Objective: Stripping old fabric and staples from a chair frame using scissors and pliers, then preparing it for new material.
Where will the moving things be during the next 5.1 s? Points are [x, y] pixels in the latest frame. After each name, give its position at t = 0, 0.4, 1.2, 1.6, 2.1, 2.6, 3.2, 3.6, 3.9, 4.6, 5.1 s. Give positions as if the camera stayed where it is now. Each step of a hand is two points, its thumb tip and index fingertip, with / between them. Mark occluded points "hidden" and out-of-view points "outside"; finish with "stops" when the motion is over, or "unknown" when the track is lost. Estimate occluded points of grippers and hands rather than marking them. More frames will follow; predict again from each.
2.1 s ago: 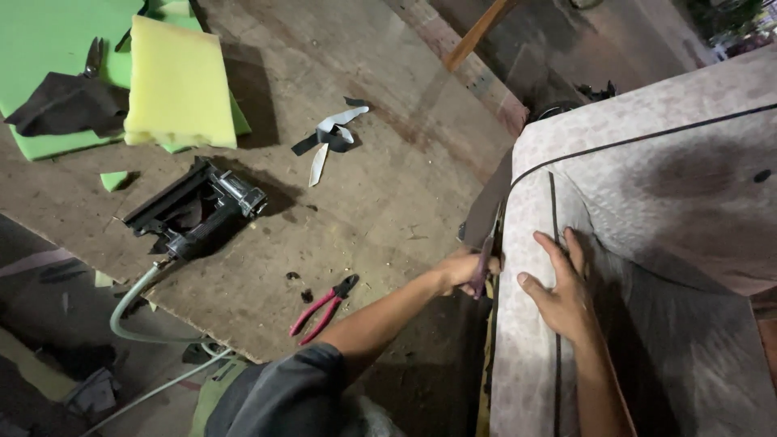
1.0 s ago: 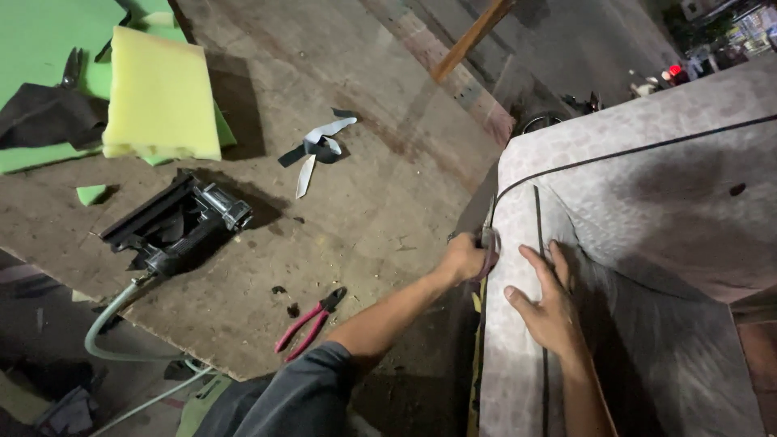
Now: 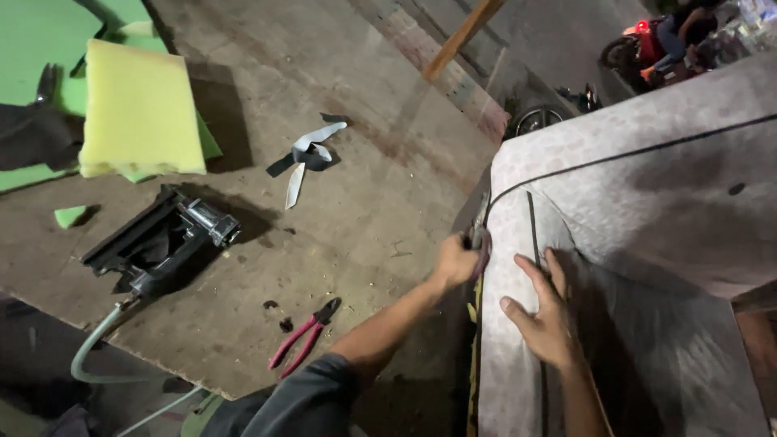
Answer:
scissors with dark maroon handles: [481, 231] [478, 220] [457, 207] [448, 223] [440, 276] [373, 416] [294, 414] [278, 371] [276, 351] [269, 337] [270, 340]
left hand: [485, 248]/[484, 250] [477, 237]/[475, 244] [465, 231]/[449, 224] [456, 244]/[437, 232] [472, 304]/[447, 281] outside/[347, 429] [264, 435]/[262, 427] [273, 414]/[268, 406] [265, 396]/[247, 388] [251, 370]/[245, 363] [269, 377]/[247, 373]
right hand: [507, 301]/[516, 261] [500, 304]/[513, 259] [500, 302]/[514, 257] [499, 299]/[514, 255] [499, 297]/[515, 255] [461, 370]/[482, 347] [459, 418]/[456, 407] [473, 406]/[464, 399] [471, 402]/[463, 397] outside [449, 428]/[455, 417]

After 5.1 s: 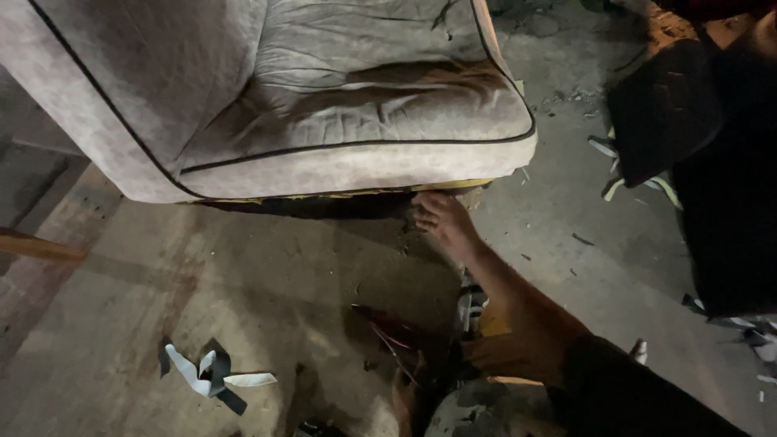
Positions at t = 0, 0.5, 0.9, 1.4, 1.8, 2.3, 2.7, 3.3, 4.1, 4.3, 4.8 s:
scissors with dark maroon handles: [396, 357] [394, 363] [396, 361] [387, 362] [389, 363] [389, 366] [387, 368] [383, 370] stops
left hand: [423, 350]/[425, 365] [416, 355]/[421, 362] [420, 364]/[418, 360] [416, 368]/[409, 365] [414, 369]/[408, 365] [412, 366]/[410, 363] [410, 364]/[409, 366] [409, 371]/[408, 370] stops
right hand: [427, 200]/[419, 193] [414, 187]/[413, 187] [424, 209]/[419, 188] [416, 192]/[418, 196] [419, 204]/[421, 208] [420, 189]/[418, 189] [422, 186]/[421, 186] [423, 186]/[423, 186] [432, 188]/[433, 199] [430, 191]/[432, 203] [427, 186]/[425, 193]

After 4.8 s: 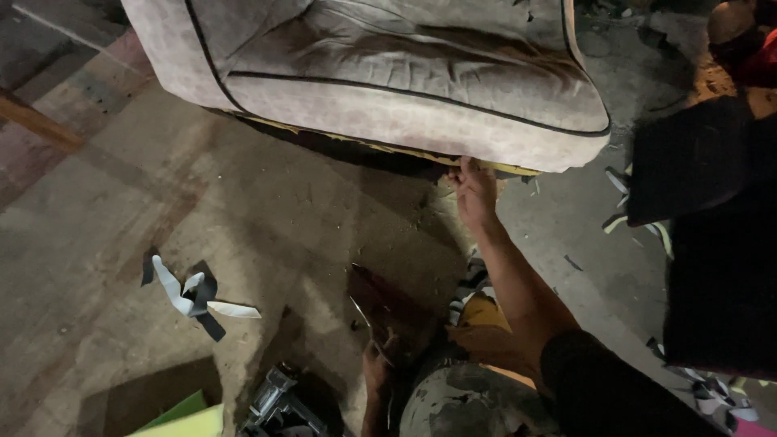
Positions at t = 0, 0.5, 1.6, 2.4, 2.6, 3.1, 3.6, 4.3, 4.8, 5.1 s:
scissors with dark maroon handles: [370, 328] [372, 328] [361, 333] [348, 340] stops
pink-handled cutting pliers: [376, 288] [376, 288] [376, 288] [381, 280] [401, 276] [475, 200] [454, 182] [449, 180] [454, 178] [448, 181]
left hand: [394, 336]/[395, 333] [395, 336]/[395, 332] [382, 346]/[371, 354] [406, 283]/[375, 279] [414, 271]/[399, 286] [495, 209]/[488, 207] [459, 186]/[436, 180] [443, 193]/[433, 183] [457, 195]/[445, 187] [446, 194]/[430, 183]
right hand: [465, 160]/[461, 166] [463, 159]/[465, 180] [447, 151]/[459, 154] [462, 212]/[457, 193] [463, 168]/[438, 128] [466, 146]/[422, 131] [461, 147]/[421, 140] stops

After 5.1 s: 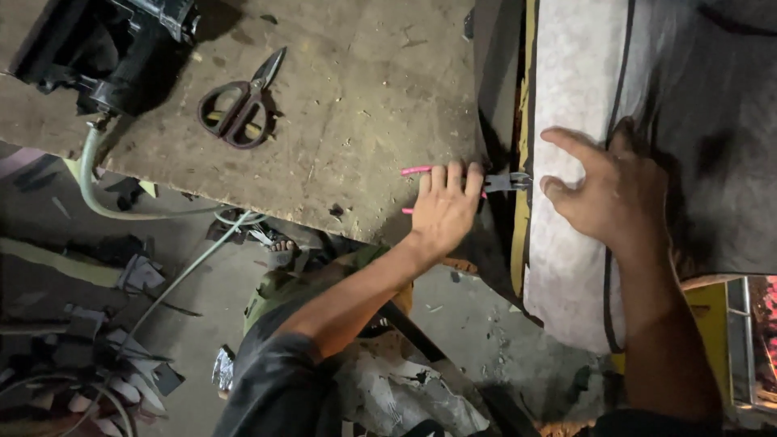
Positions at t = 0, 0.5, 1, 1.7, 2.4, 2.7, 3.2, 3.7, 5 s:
pink-handled cutting pliers: [482, 185] [485, 180] [484, 206] [491, 205] [496, 228] [491, 224] [490, 216] [487, 209] [490, 190]
left hand: [463, 188]/[472, 166] [470, 181]/[475, 168] [468, 210]/[478, 188] [472, 204]/[480, 187] [504, 240]/[495, 247] [486, 231]/[481, 227] [476, 226]/[475, 213] [470, 215]/[470, 206] [471, 197]/[476, 171]

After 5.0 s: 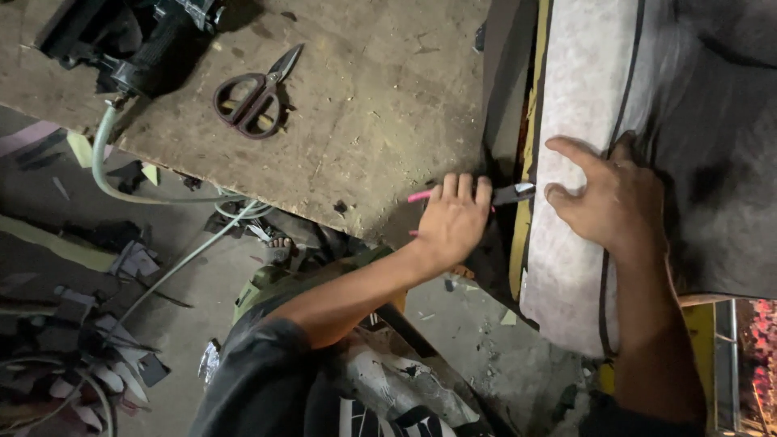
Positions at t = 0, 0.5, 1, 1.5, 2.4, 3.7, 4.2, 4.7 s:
pink-handled cutting pliers: [493, 197] [494, 181] [494, 181] [495, 181] [482, 199] [498, 198] [499, 208] [419, 174]
left hand: [475, 202]/[480, 178] [480, 183]/[492, 154] [485, 183]/[499, 149] [480, 182]/[487, 159] [468, 223]/[470, 214] [483, 201]/[486, 185] [476, 219]/[482, 212] [414, 192]/[409, 185]
right hand: [553, 187]/[550, 138] [549, 186]/[550, 137] [548, 186]/[550, 136] [548, 188]/[551, 137] [528, 188]/[554, 141] [551, 184]/[557, 142] [546, 183]/[554, 140] [525, 191]/[557, 144]

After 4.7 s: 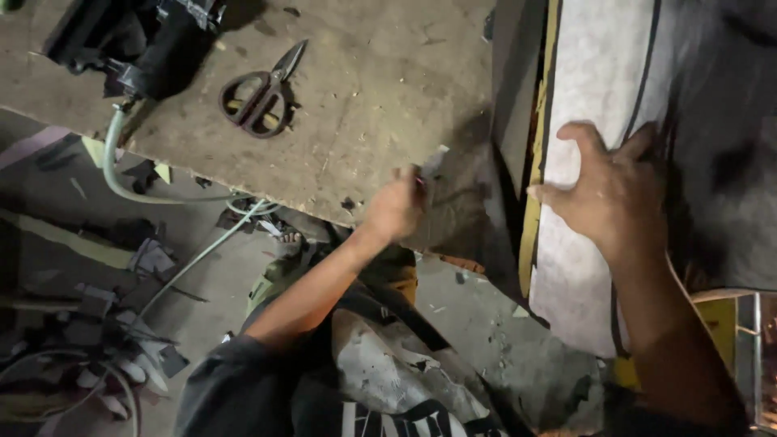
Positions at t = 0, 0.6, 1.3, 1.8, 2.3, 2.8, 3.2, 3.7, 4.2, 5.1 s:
pink-handled cutting pliers: [424, 174] [376, 161] stops
black pneumatic staple gun: [134, 39] [134, 39] [380, 154] [491, 187] [493, 185] [498, 179] [487, 181] [479, 187] [488, 188] [457, 201]
left hand: [420, 189]/[415, 182] [219, 64]/[190, 28] [357, 186]/[364, 164] [453, 222]/[459, 204] [450, 223]/[448, 209] [454, 220]/[454, 202] [449, 221]/[459, 191] [440, 229]/[445, 208] [448, 230]/[450, 216] [431, 232]/[437, 216]
right hand: [533, 188]/[567, 138] [559, 173]/[593, 117] [599, 143]/[629, 178] [605, 145]/[638, 181] [602, 145]/[630, 183] [602, 146]/[634, 182] [604, 147]/[636, 182] [601, 148]/[631, 186] [603, 145]/[635, 183] [604, 145]/[639, 181]

